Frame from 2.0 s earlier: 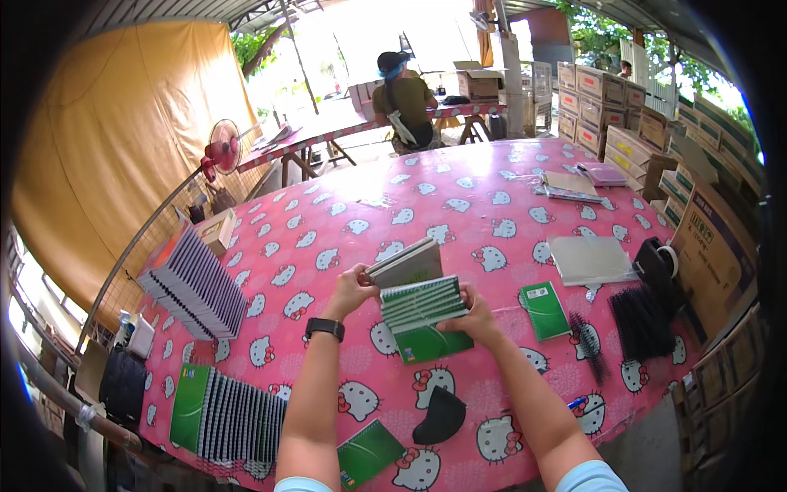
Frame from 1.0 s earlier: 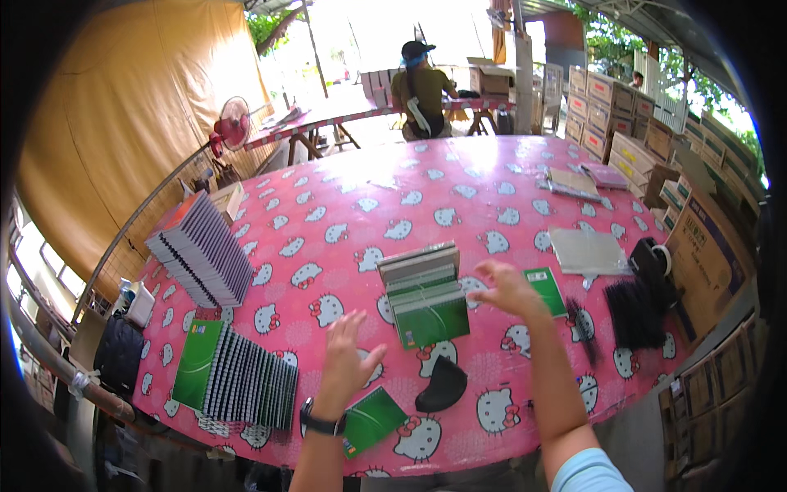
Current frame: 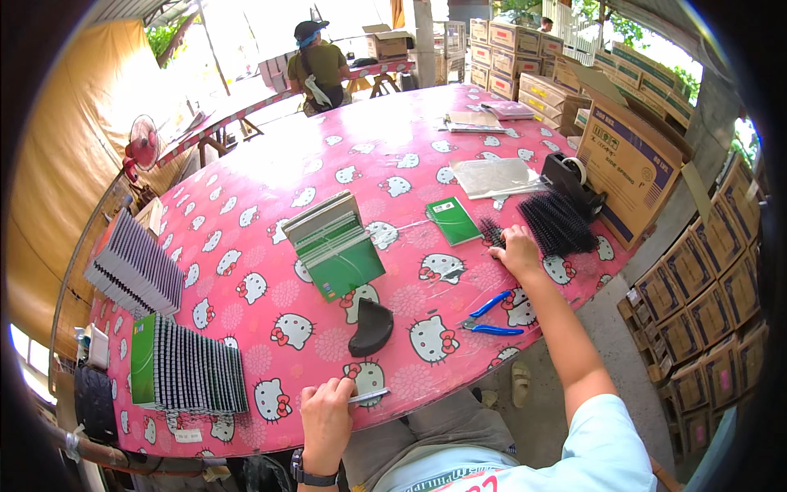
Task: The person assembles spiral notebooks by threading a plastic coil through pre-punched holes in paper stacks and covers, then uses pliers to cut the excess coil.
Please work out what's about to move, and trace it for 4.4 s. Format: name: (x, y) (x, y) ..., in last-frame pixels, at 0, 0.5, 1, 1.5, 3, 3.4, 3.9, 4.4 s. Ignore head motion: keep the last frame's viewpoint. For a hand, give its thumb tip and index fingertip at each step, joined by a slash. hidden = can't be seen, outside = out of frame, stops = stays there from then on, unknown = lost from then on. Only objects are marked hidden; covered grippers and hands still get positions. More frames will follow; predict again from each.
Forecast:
black rubber pad: (371, 328) (371, 328) (371, 328) (371, 328) (404, 398) (378, 371) (364, 374) hidden
black spiral coil: (494, 236) (503, 254) (463, 318) (411, 385) (374, 405) (390, 401) (388, 410) hidden
left hand: (355, 403)/(351, 392) (367, 394)/(364, 372) (371, 397)/(367, 380) (376, 400)/(370, 390) (385, 411)/(364, 396) (365, 405)/(310, 378) (349, 411)/(324, 401) (328, 391)/(324, 381)
right hand: (498, 243)/(504, 240) (504, 255)/(494, 236) (385, 367)/(377, 342) (408, 388)/(393, 383) (409, 405)/(395, 388) (390, 394)/(382, 375) (375, 398)/(364, 385) (332, 392)/(327, 369)

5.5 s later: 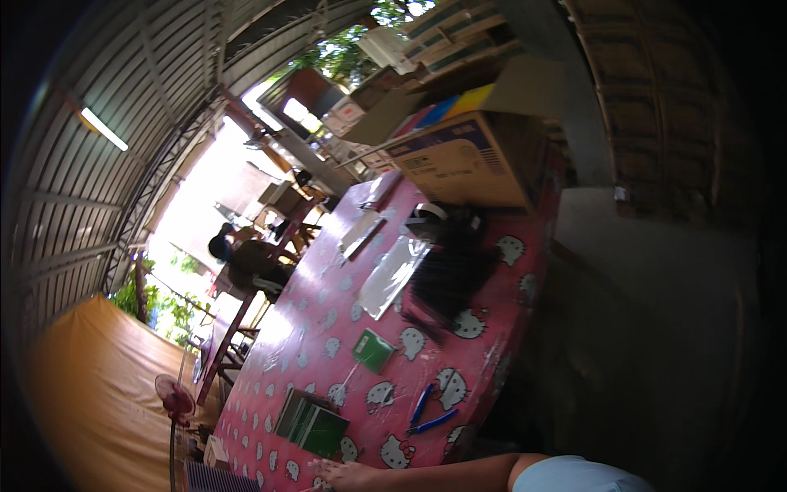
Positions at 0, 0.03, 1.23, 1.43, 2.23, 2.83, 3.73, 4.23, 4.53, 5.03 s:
green notebook: hidden hidden hidden hidden hidden hidden (295, 455) (309, 442) (332, 409) outside
left hand: outside/(318, 485) outside/(316, 485) outside outside outside outside outside outside outside outside
right hand: outside/(310, 483) outside/(311, 484) outside outside outside outside/(212, 485) outside (313, 403)/(316, 393) (352, 383)/(356, 374) outside

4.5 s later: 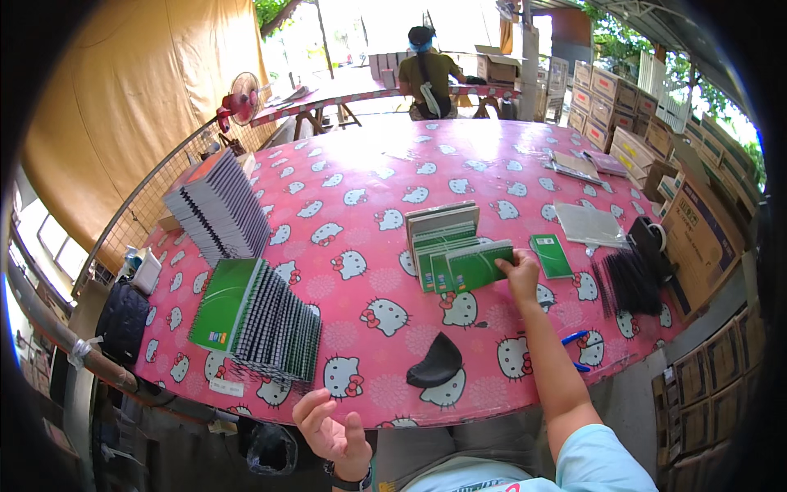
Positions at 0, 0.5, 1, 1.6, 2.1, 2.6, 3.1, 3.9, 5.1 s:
green notebook: (480, 264) (429, 400) (427, 394) (415, 394) (408, 391) (408, 391) (403, 391) (414, 396) (426, 399)
black rubber pad: (435, 363) (435, 363) (435, 363) (435, 363) (435, 363) (435, 363) (435, 363) (461, 379) (457, 346)
black spiral coil: hidden hidden (594, 273) (582, 280) (477, 379) (475, 386) (473, 394) (465, 404) (454, 400)
left hand: (356, 414)/(325, 401) (407, 414)/(401, 396) (429, 405)/(445, 392) (428, 402)/(433, 392) (432, 397)/(437, 385) (434, 395)/(438, 384) (451, 402)/(452, 391) (429, 408)/(420, 397) (419, 407)/(403, 397)
right hand: (496, 259)/(504, 256) (444, 397)/(443, 388) (587, 267)/(594, 265) (588, 275)/(580, 256) (469, 388)/(456, 376) (467, 393)/(456, 382) (463, 388)/(451, 370) (467, 391)/(458, 380) (462, 365)/(458, 341)

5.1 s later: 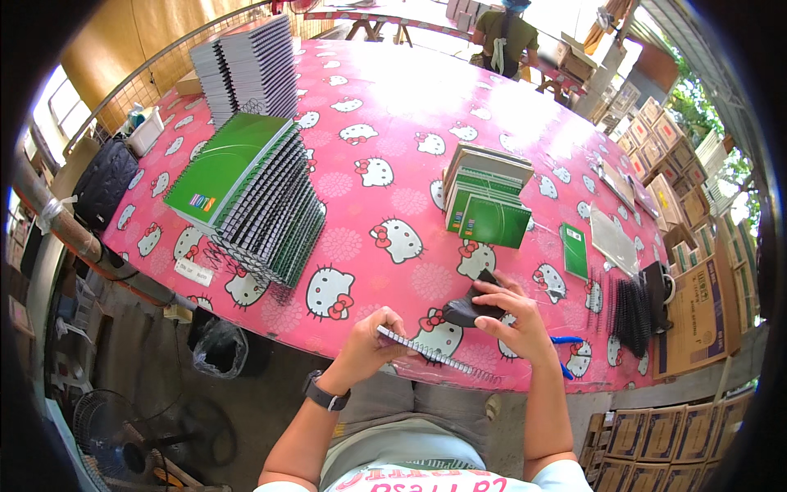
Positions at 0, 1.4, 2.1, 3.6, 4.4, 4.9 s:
green notebook: (421, 349) (426, 361) (341, 294) (227, 162) stops
green notebook: (494, 223) (494, 223) hidden (480, 233) (402, 335) (414, 334)
black spiral coil: (445, 360) (432, 362) (405, 289) (253, 170) stops
left hand: (406, 354)/(396, 338) (419, 358)/(417, 346) (344, 325)/(319, 281) (388, 311)/(341, 268) (413, 345)/(432, 335) (434, 343)/(446, 331)
right hand: (472, 326)/(476, 299) (410, 367)/(424, 352) (388, 240)/(395, 230) (512, 259)/(517, 251) (518, 281)/(512, 278) (605, 281)/(604, 269)

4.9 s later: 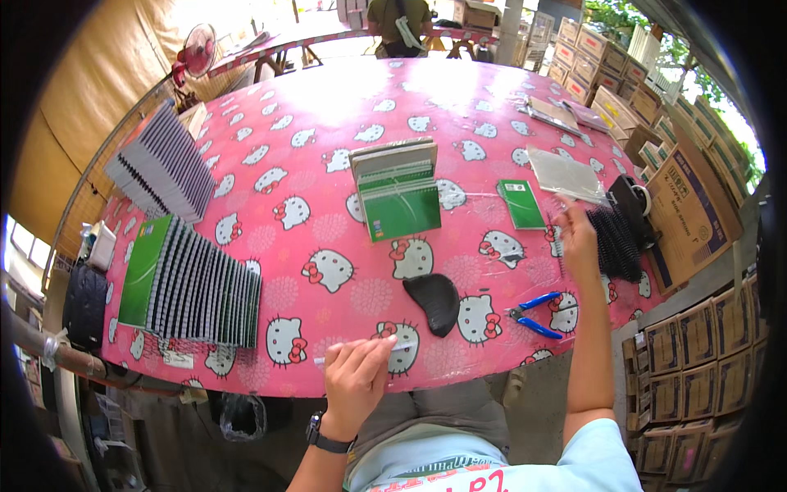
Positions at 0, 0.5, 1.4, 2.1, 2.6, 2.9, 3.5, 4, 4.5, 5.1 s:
black rubber pad: (434, 301) (434, 301) (428, 306) (440, 349) (421, 336) (405, 337) (402, 302) (416, 291) stops
black spiral coil: (556, 240) (447, 342) (460, 357) (397, 353) (374, 336) (398, 367) (408, 368) (396, 362) (380, 355) (377, 360)
left hand: (387, 355)/(392, 342) (392, 357)/(392, 350) (416, 365)/(408, 350) (391, 354)/(378, 344) (373, 348)/(318, 304) (372, 362)/(341, 342) (375, 366)/(348, 349) (382, 360)/(360, 349) (390, 360)/(367, 343) (380, 357)/(364, 343)
right hand: (559, 221)/(555, 209) (439, 343)/(427, 333) (457, 339)/(424, 298) (468, 351)/(433, 348) (440, 338)/(412, 335) (409, 352)/(404, 332) (405, 337)/(401, 303) (379, 430)/(376, 328) (363, 389)/(362, 330) (363, 371)/(363, 354)

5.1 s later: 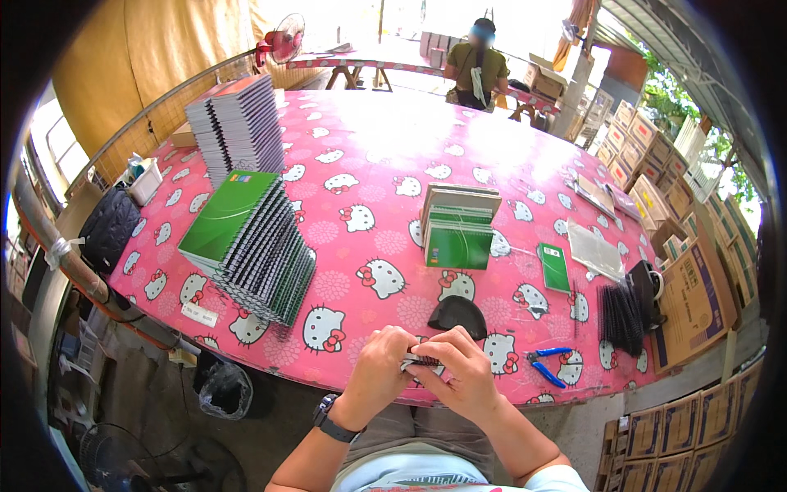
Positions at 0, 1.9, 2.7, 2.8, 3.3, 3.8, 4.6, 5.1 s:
green notebook: (418, 362) (387, 366) (288, 269) (181, 189) (233, 204) stops
green notebook: (457, 248) (457, 248) (457, 248) (457, 248) (457, 248) (455, 250) (400, 352) (406, 357)
black rubber pad: (457, 316) (457, 316) (457, 316) (457, 316) (455, 316) (496, 295) stops
black spiral coil: (422, 362) (378, 357) (277, 231) (151, 169) hidden hidden hidden hidden
left hand: (417, 364)/(412, 345) (375, 362)/(364, 347) (207, 273)/(198, 252) (141, 235)/(138, 217) (244, 247)/(221, 209) (260, 269)/(238, 236) (418, 357)/(439, 342) (427, 367)/(439, 359)
right hand: (411, 367)/(420, 350) (388, 372)/(393, 353) (471, 321)/(487, 282) (473, 319)/(485, 292) (454, 335)/(465, 306) (478, 242)/(489, 238) (495, 313)/(494, 303) (558, 318)/(559, 291)

